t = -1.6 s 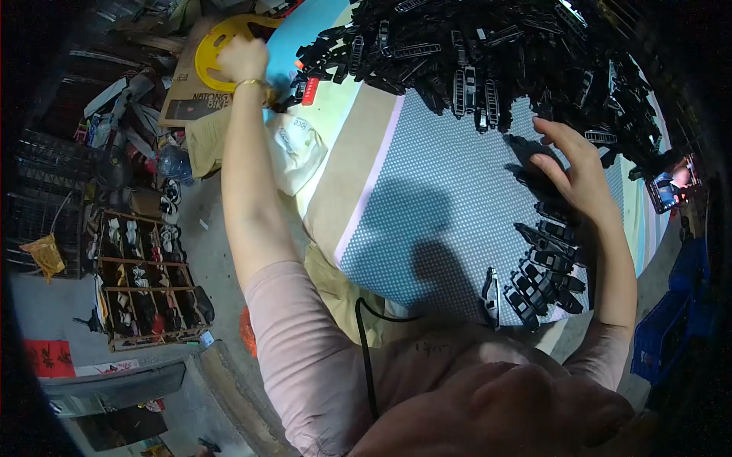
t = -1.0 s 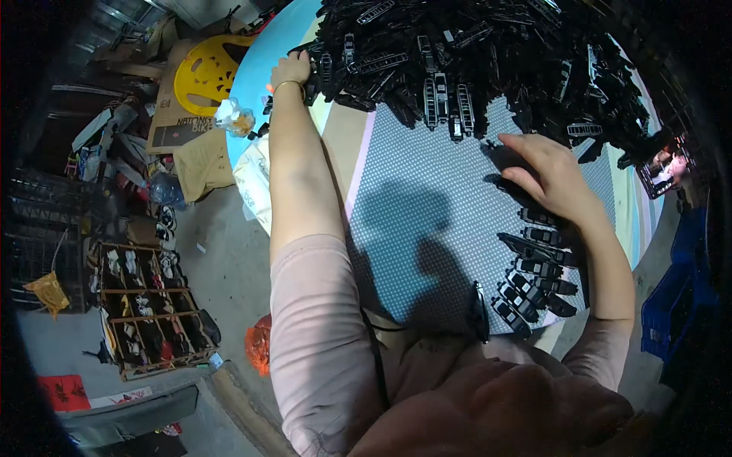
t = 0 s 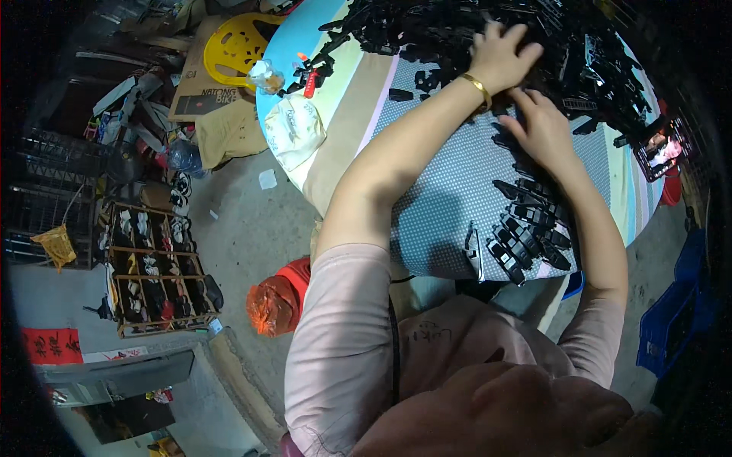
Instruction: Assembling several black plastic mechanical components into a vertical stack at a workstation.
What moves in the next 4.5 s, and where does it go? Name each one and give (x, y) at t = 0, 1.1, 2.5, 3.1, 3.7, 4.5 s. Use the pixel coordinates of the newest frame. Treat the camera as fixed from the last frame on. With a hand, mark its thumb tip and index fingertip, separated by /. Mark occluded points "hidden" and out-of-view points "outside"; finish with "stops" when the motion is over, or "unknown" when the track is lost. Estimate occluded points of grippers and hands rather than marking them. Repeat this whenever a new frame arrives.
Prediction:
pile of black plastic parts: (492, 51) (492, 55) (518, 68) (507, 78) (496, 83) (506, 82)
bunch of black plastic assemblies: (528, 223) (528, 223) (528, 223) (529, 227) (524, 257) (498, 249)
left hand: (536, 52)/(522, 30) (416, 39)/(408, 34) (522, 100)/(506, 52) (484, 134)/(508, 113) (504, 155)/(522, 124) (498, 128)/(500, 120)
right hand: (508, 118)/(513, 90) (507, 117)/(514, 78) (532, 152)/(534, 139) (543, 164)/(531, 145) (583, 227)/(531, 229) (486, 267)/(491, 238)

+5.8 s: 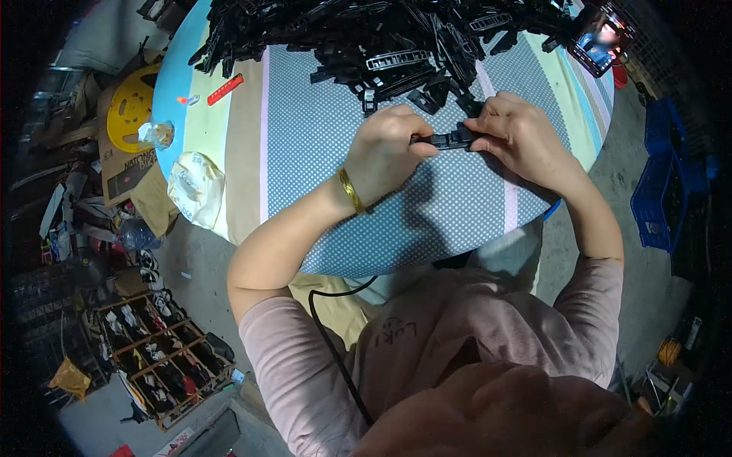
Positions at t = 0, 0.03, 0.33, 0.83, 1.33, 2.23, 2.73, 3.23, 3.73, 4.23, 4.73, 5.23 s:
black plastic component: (446, 141) (445, 140) (451, 146) (466, 194) stops
black plastic component: hidden hidden hidden hidden (469, 148) (467, 150) (474, 168) stops
black plastic component: hidden hidden hidden hidden hidden hidden hidden (442, 128) (392, 112) (422, 119) (420, 127) (433, 159)
left hand: (439, 152)/(426, 138) (440, 153)/(426, 138) (444, 162)/(435, 143) (398, 97)/(397, 80) (445, 166)/(453, 159) (457, 163)/(448, 147) (389, 81)/(391, 65) (436, 162)/(430, 148) (400, 151)/(407, 133) (414, 131)/(406, 109) (413, 141)/(402, 127) (378, 94)/(381, 83)
right hand: (477, 149)/(472, 124) (477, 149)/(474, 124) (464, 165)/(461, 136) (470, 118)/(473, 97) (506, 130)/(503, 119) (484, 166)/(481, 141) (443, 107)/(438, 82) (440, 92)/(428, 85) (458, 146)/(440, 129) (446, 120)/(436, 103) (445, 134)/(438, 116) (430, 103)/(428, 82)

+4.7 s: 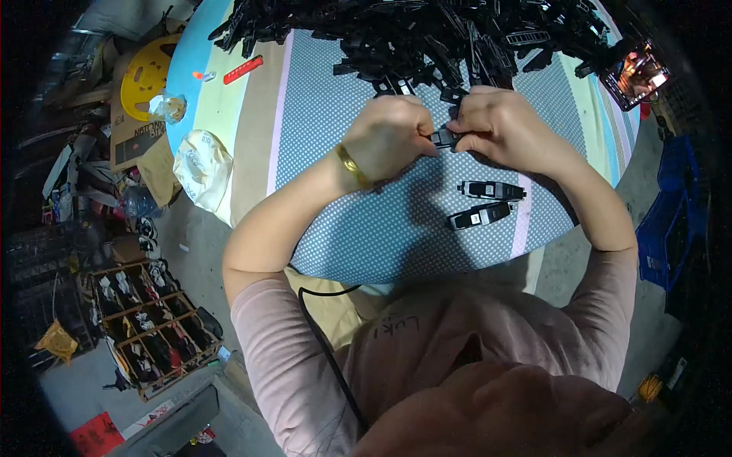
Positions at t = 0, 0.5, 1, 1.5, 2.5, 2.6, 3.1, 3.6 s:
black plastic component: (443, 138) (451, 173) stops
black plastic component: hidden (402, 94) (440, 122) (445, 119) (452, 156) stops
black plastic component: hidden hidden hidden hidden hidden hidden (418, 103) (452, 121)
left hand: (432, 150)/(424, 134) (403, 97)/(408, 85) (424, 115)/(439, 102) (433, 136)/(425, 113) (390, 63)/(397, 43) (392, 61)/(395, 45) (397, 92)/(421, 69) (442, 136)/(442, 115)
right hand: (466, 147)/(462, 128) (455, 113)/(456, 91) (470, 92)/(463, 76) (476, 122)/(462, 100) (457, 111)/(450, 86) (462, 115)/(459, 90) (486, 130)/(484, 115) (476, 125)/(467, 101)

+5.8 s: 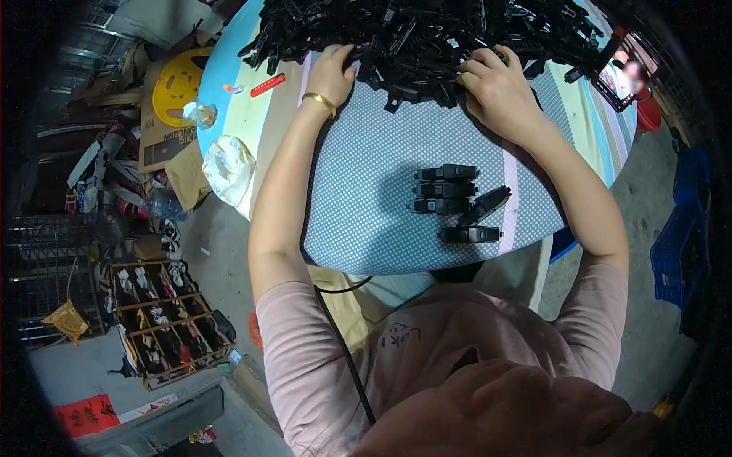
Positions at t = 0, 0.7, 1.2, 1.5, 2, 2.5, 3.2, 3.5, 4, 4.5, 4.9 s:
black plastic component: hidden (432, 130) (430, 135) (431, 131) (437, 144) (452, 182) stops
black plastic component: hidden hidden hidden hidden hidden hidden (428, 115) (424, 137) (435, 137) (439, 145) (444, 167)
left hand: (351, 61)/(350, 44) (425, 135)/(425, 122) (427, 153)/(427, 121) (427, 151)/(417, 130) (428, 161)/(424, 144) (391, 68)/(384, 55) (419, 149)/(430, 138) (417, 131)/(438, 116) (423, 145)/(413, 131) (430, 163)/(425, 148) (392, 77)/(386, 61)
right hand: (465, 96)/(461, 82) (460, 92)/(449, 57) (474, 122)/(471, 103) (463, 134)/(460, 113) (461, 155)/(464, 136) (451, 108)/(443, 82) (469, 134)/(452, 107) (473, 115)/(469, 98) (470, 144)/(464, 131) (461, 156)/(457, 139) (460, 115)/(439, 97)

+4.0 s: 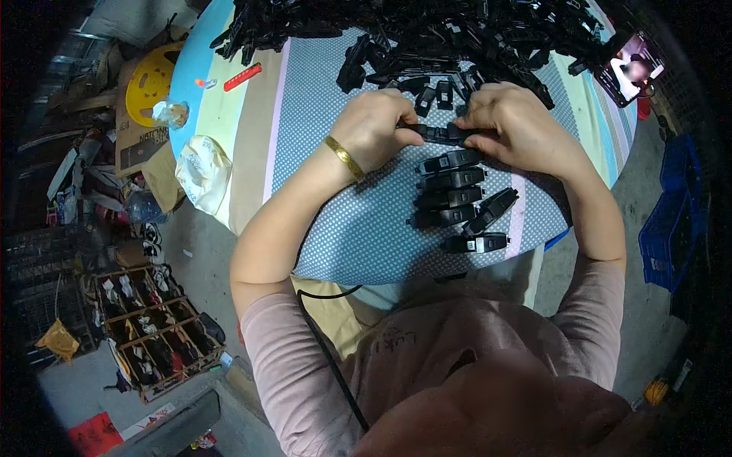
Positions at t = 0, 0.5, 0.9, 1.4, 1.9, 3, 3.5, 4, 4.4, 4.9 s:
black plastic component: (439, 134) (444, 142) (450, 171) stops
black plastic component: hidden hidden hidden (372, 49) (438, 116) (441, 153) stops
black plastic component: hidden hidden hidden hidden hidden hidden hidden (436, 114) (428, 121) (439, 134)
left hand: (419, 139)/(408, 125) (428, 160)/(423, 143) (383, 64)/(376, 46) (372, 58)/(361, 31) (438, 131)/(427, 106) (426, 124)/(416, 112) (361, 67)/(358, 47) (427, 128)/(422, 109) (422, 126)/(417, 109) (423, 146)/(414, 127)
right hand: (473, 139)/(465, 124) (462, 152)/(457, 133) (460, 107)/(438, 87) (455, 131)/(436, 111) (463, 94)/(447, 78) (464, 148)/(455, 127) (450, 112)/(435, 94) (477, 118)/(472, 101) (471, 120)/(464, 102) (458, 145)/(456, 124)

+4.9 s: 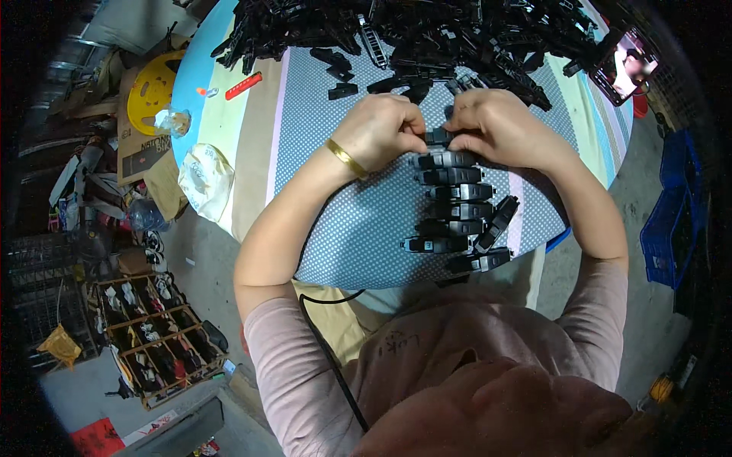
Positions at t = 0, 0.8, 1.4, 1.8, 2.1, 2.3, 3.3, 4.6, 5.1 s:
black plastic component: (438, 138) (445, 152) stops
black plastic component: hidden hidden (381, 75) (384, 133) (410, 131) (418, 135) (440, 131) (444, 151) (444, 151)
left hand: (423, 151)/(414, 132) (415, 73)/(414, 46) (400, 72)/(393, 46) (384, 120)/(384, 108) (401, 123)/(402, 107) (411, 134)/(408, 119) (425, 143)/(418, 128) (411, 140)/(416, 92) (410, 129)/(436, 104)
right hand: (458, 150)/(455, 129) (470, 93)/(457, 72) (456, 107)/(451, 92) (456, 124)/(449, 103) (455, 120)/(451, 97) (455, 115)/(452, 92) (458, 139)/(449, 116) (538, 211)/(498, 165) (591, 293)/(586, 307)

